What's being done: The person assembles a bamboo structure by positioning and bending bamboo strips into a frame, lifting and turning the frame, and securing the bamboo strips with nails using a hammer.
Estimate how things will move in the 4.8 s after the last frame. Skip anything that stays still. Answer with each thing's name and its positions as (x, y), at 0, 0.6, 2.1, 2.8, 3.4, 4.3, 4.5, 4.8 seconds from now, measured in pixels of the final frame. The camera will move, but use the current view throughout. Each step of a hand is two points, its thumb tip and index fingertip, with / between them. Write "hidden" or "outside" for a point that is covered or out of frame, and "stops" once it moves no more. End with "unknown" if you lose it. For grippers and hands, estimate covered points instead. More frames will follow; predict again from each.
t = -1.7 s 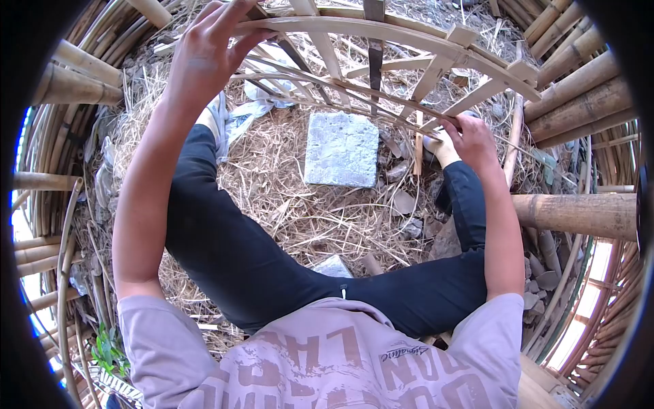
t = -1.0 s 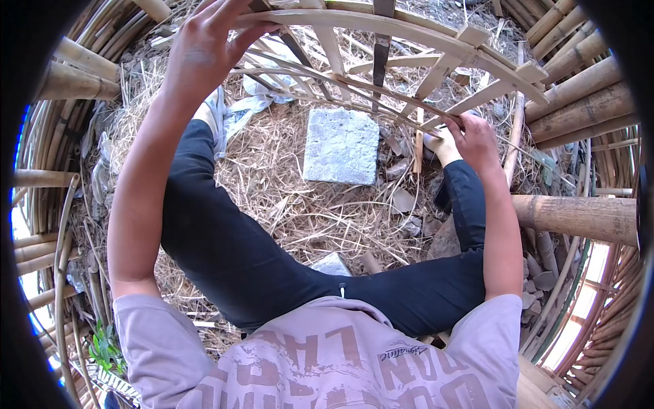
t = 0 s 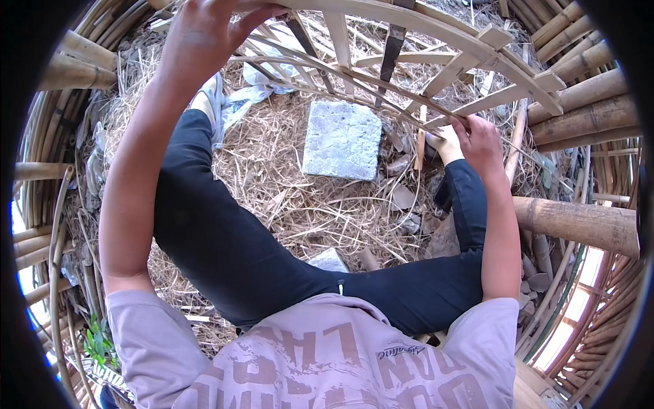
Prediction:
right hand: (454, 120)/(461, 122) (452, 119)/(461, 122) (454, 121)/(460, 122) (454, 120)/(460, 121) (452, 120)/(460, 122) (451, 120)/(458, 121) (451, 120)/(458, 121) (454, 111)/(461, 103)

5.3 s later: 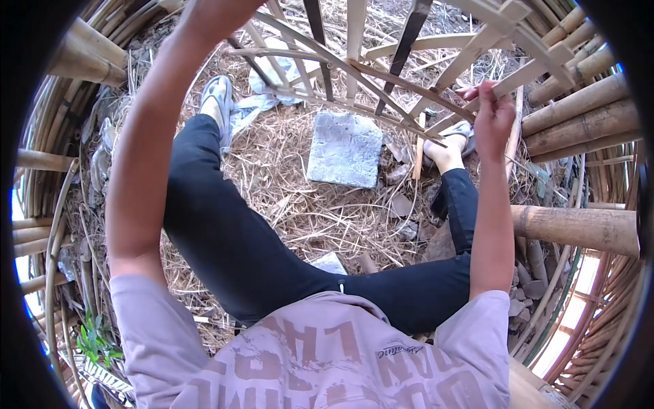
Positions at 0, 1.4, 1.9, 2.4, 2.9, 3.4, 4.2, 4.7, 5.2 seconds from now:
bamboo lattice frame: (396, 59) (349, 145) (349, 140) (353, 142) (369, 147) (378, 150) (386, 154) (371, 152) (368, 154)
thin bamboo cross strip: (386, 77) (353, 130) (354, 130) (360, 132) (368, 133) (382, 141) (384, 143) (375, 146) (374, 147)
wooden-handled hammer: (419, 146) (419, 146) (419, 146) (419, 146) (419, 146) hidden hidden hidden (430, 130)
left hand: outside (263, 101)/(267, 112) (277, 110)/(278, 115) (278, 115)/(280, 119) (294, 121)/(294, 127) (315, 127)/(308, 129) (313, 129)/(310, 130) (294, 125)/(290, 128) (294, 128)/(291, 131)
right hand: (482, 83)/(476, 88) (418, 122)/(422, 130) (435, 131)/(437, 138) (437, 129)/(437, 141) (439, 136)/(448, 144) (453, 148)/(460, 155) (452, 149)/(459, 154) (437, 131)/(438, 134) (421, 122)/(423, 126)

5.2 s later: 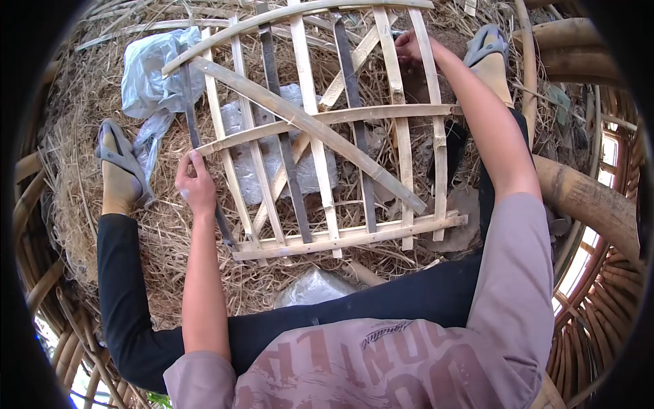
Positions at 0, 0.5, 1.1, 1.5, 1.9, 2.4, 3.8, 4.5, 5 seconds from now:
thin bamboo cross strip: (322, 118) (327, 115) (326, 114) (325, 116) (324, 116) (309, 120) (335, 120) (326, 123) (326, 122)
wooden-handled hammer: (404, 59) (450, 70) (524, 63) outside outside outside (308, 111) (311, 122) (312, 121)
left hand: (196, 152)/(198, 152) (193, 151)/(196, 150) (194, 153)/(197, 150) (192, 154)/(198, 153) (193, 152)/(197, 151) (196, 155)/(200, 154) (226, 146)/(214, 135) (222, 145)/(208, 134) (143, 154)/(139, 150)
right hand: (387, 52)/(391, 57) (433, 38)/(432, 40) (512, 11)/(507, 17) outside unknown

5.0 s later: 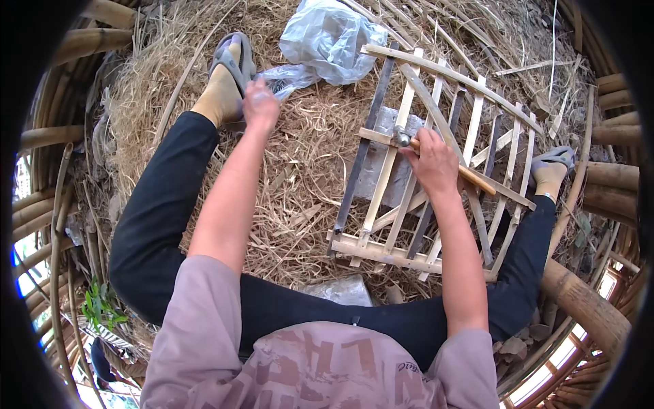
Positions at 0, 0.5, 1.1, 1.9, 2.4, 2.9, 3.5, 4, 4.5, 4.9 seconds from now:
bamboo lattice frame: (445, 164) (443, 165) (446, 167) (446, 176) stops
left hand: (269, 89)/(265, 83) (273, 91)/(267, 92) (267, 84)/(263, 88) (352, 137)/(351, 135) (373, 140)/(372, 127) (369, 130)/(364, 121) (367, 131)/(361, 125) (368, 132)/(364, 127) stops

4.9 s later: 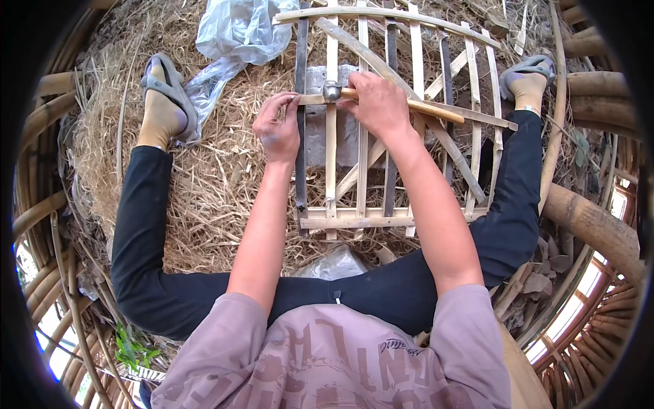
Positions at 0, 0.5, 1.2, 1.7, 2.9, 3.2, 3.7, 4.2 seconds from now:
bamboo lattice frame: (394, 118) (395, 118) (390, 109) (380, 101) (372, 101) (373, 101) (371, 102) (367, 102)
thin bamboo cross strip: (413, 102) (415, 102) (427, 106) (386, 100) (378, 101) stops
wooden-handled hammer: (392, 100) (392, 101) (368, 87) (327, 109) (333, 106) (331, 117) (321, 118) (336, 107)
right hand: (340, 103)/(357, 89) (340, 103)/(356, 90) (363, 93)/(366, 80) (326, 119)/(319, 96) (330, 117)/(327, 93) (333, 125)/(328, 105) (326, 128)/(318, 102) (334, 115)/(332, 89)

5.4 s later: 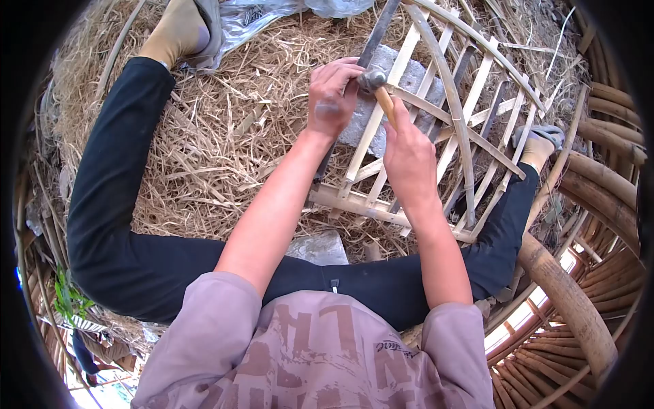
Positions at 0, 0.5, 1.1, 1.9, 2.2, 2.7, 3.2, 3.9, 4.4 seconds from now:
bamboo lattice frame: (437, 115) (437, 115) (439, 130) (453, 124) (456, 119) stops
thin bamboo cross strip: (445, 117) (463, 128) (445, 119) (470, 124) (461, 116) stops
wooden-handled hammer: (391, 112) (437, 115) (491, 252) (434, 173) (415, 147) (408, 134) (401, 126) (409, 130) (412, 126)
left hand: (362, 77)/(363, 75) (365, 79)/(362, 71) (371, 89)/(353, 75) (387, 92)/(348, 65) (390, 96)/(348, 65) (389, 94)/(348, 65) (394, 93)/(348, 65) stops
right hand: (389, 122)/(398, 93) (430, 125)/(441, 104) (498, 236)/(498, 219) (427, 168)/(425, 161) (414, 145)/(417, 133) (403, 141)/(414, 124) (392, 139)/(408, 116) (395, 138)/(409, 117) (402, 138)/(422, 117)

